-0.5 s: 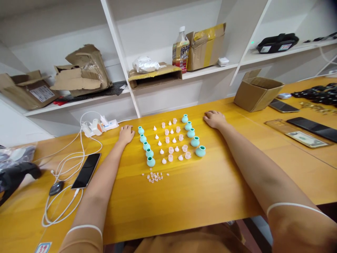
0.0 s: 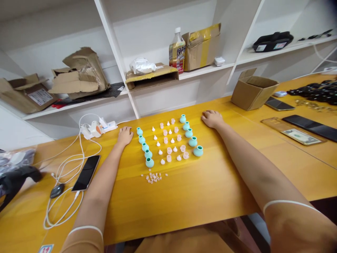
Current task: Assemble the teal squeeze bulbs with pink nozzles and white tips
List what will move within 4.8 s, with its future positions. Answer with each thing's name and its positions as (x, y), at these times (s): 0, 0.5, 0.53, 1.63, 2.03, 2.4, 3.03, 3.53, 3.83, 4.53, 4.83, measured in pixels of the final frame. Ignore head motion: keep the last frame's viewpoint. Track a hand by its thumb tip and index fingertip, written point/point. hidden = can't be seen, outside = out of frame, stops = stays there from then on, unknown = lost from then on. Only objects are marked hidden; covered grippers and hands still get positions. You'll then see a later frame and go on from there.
translucent pink nozzle: (169, 159) (169, 159) (169, 159) (169, 159) (169, 159) (169, 159) (156, 176) (156, 182) stops
white cone tip: (179, 158) (179, 158) (179, 158) (179, 158) (179, 158) (179, 158) (167, 166) (164, 177) (162, 179) (163, 181) (163, 183)
right hand: (201, 116)/(202, 113) (202, 117)/(202, 114) (202, 117)/(202, 114) (211, 98)/(206, 100) (185, 146)/(182, 147) (181, 157)/(181, 154) (167, 160)/(169, 163) (165, 168)/(167, 175) (163, 179)/(165, 176) (163, 182)/(163, 178) (165, 183)/(164, 181)

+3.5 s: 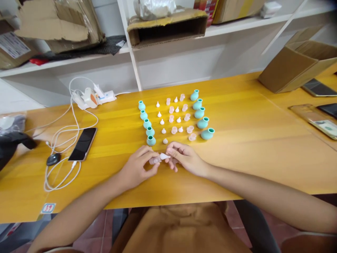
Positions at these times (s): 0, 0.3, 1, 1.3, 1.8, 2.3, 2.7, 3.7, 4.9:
translucent pink nozzle: (155, 160) (154, 161) (155, 162) (155, 162) (156, 164) (155, 164) (156, 168) (148, 160) (152, 160)
white cone tip: (164, 156) (162, 158) (163, 160) (162, 161) (163, 163) (163, 163) (163, 165) (153, 161) (161, 158)
left hand: (157, 162)/(160, 159) (157, 162)/(160, 159) (158, 163)/(160, 160) (159, 164)/(161, 161) (159, 165)/(163, 161) (160, 166)/(161, 162) (161, 170)/(163, 164) (149, 163)/(154, 159) (154, 163)/(157, 160)
right hand: (168, 149)/(169, 155) (164, 160)/(166, 156) (164, 162)/(164, 158) (165, 163)/(164, 161) (166, 165)/(167, 164) (166, 165)/(166, 164) (166, 168)/(171, 168) (176, 147)/(173, 154) (166, 169)/(167, 163)

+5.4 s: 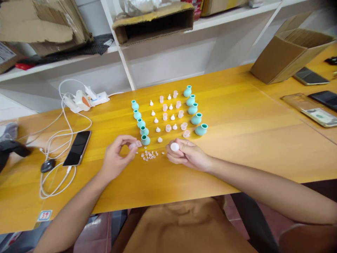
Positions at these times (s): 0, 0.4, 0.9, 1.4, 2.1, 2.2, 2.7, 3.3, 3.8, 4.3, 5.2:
translucent pink nozzle: (135, 145) (141, 152) (146, 160) (152, 169) (171, 135) (172, 137) (169, 140) (172, 139) stops
white cone tip: (174, 147) (177, 145) (165, 161) (164, 161) hidden hidden hidden (155, 167) (145, 163) (150, 161) (153, 160)
left hand: (137, 149)/(136, 142) (142, 153)/(146, 148) (152, 174)/(166, 164) (151, 171)/(154, 163) (150, 165)/(152, 160) (149, 165)/(153, 161) (148, 163)/(153, 162) (158, 173)/(155, 164) (145, 166)/(148, 162) (149, 165)/(153, 160) (149, 164)/(150, 160)
right hand: (175, 141)/(183, 156) (176, 138)/(185, 155) (166, 152)/(175, 169) (165, 156)/(170, 173) (173, 138)/(171, 142) (173, 137)/(172, 139) (168, 141)/(171, 140) (158, 163)/(162, 174) (169, 150)/(166, 150) (166, 156)/(165, 158) (168, 157)/(166, 158)

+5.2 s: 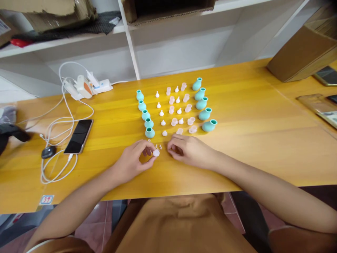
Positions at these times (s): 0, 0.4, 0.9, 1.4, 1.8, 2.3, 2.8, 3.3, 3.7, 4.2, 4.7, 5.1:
translucent pink nozzle: (180, 131) (180, 131) (180, 131) (180, 131) (180, 131) (180, 131) (179, 133) (173, 143) (170, 145) (170, 147) stops
white cone tip: (156, 153) (160, 158) (160, 158) (157, 153) (155, 151) (161, 165) stops
left hand: (152, 157)/(154, 153) (158, 161)/(159, 157) (158, 161)/(158, 157) (157, 158)/(154, 152) (156, 156)/(155, 148) (159, 165)/(161, 166) (160, 165)/(161, 164) (152, 152)/(154, 148) (154, 153)/(155, 152) (151, 152)/(153, 153) (151, 153)/(153, 154) (155, 155)/(156, 156)
right hand: (171, 151)/(170, 152) (166, 158)/(166, 157) (166, 162)/(160, 158) (167, 162)/(154, 151) (179, 144)/(168, 137) (196, 118)/(189, 119) (181, 135)/(178, 132) (173, 144)/(169, 142) (171, 146)/(167, 144) (170, 149)/(166, 146) (170, 150)/(166, 148) (168, 153)/(164, 149)

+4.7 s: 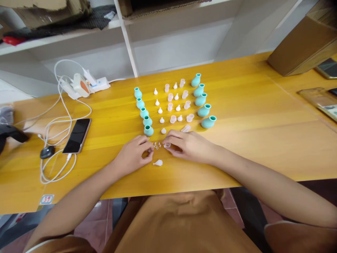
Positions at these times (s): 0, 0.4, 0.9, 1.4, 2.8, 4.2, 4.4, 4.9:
translucent pink nozzle: (167, 145) (167, 146) (166, 153) (162, 156) (162, 166) (164, 162) (164, 161) (160, 158)
left hand: (150, 151)/(152, 152) (153, 153)/(154, 154) (157, 159)/(152, 155) (158, 161)/(153, 157) (161, 175)/(154, 164) (160, 168)/(157, 165) (159, 166)/(158, 165) (161, 165)/(159, 152)
right hand: (169, 147)/(165, 145) (167, 150)/(163, 146) (165, 159)/(162, 154) (163, 161)/(157, 158) (165, 171)/(157, 169) (166, 168)/(159, 165) (166, 168)/(159, 164) (162, 166)/(159, 155)

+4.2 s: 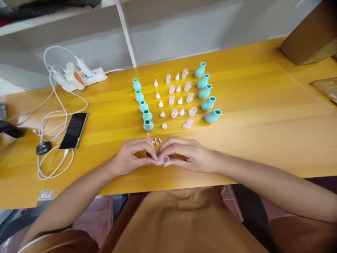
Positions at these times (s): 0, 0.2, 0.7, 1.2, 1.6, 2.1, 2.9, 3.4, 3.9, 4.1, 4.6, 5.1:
translucent pink nozzle: (164, 160) (165, 159) (161, 155) (150, 144) (150, 144) (154, 147) (152, 152) (154, 155) (153, 153) (152, 148) (152, 151) (166, 129)
white cone tip: hidden hidden hidden (159, 159) (173, 140) (162, 144) (163, 149) (164, 151) (163, 150) (161, 145) (160, 148) (176, 130)
left hand: (160, 165)/(157, 162) (160, 164)/(158, 162) (161, 162)/(159, 148) (150, 147)/(152, 142) (151, 148)/(153, 143) (157, 153)/(156, 146) (157, 154)/(158, 149) (157, 157)/(157, 155) (158, 156)/(158, 152) (155, 150)/(157, 147) (156, 151)/(158, 147) (141, 139)/(146, 132)
right hand: (166, 165)/(159, 163) (166, 165)/(159, 161) (162, 163)/(160, 152) (162, 162)/(159, 161) (171, 143)/(168, 142) (166, 147)/(165, 143) (164, 154)/(161, 150) (165, 156)/(160, 153) (164, 154)/(160, 150) (166, 150)/(162, 144) (164, 143)/(174, 153) (182, 124)/(188, 140)

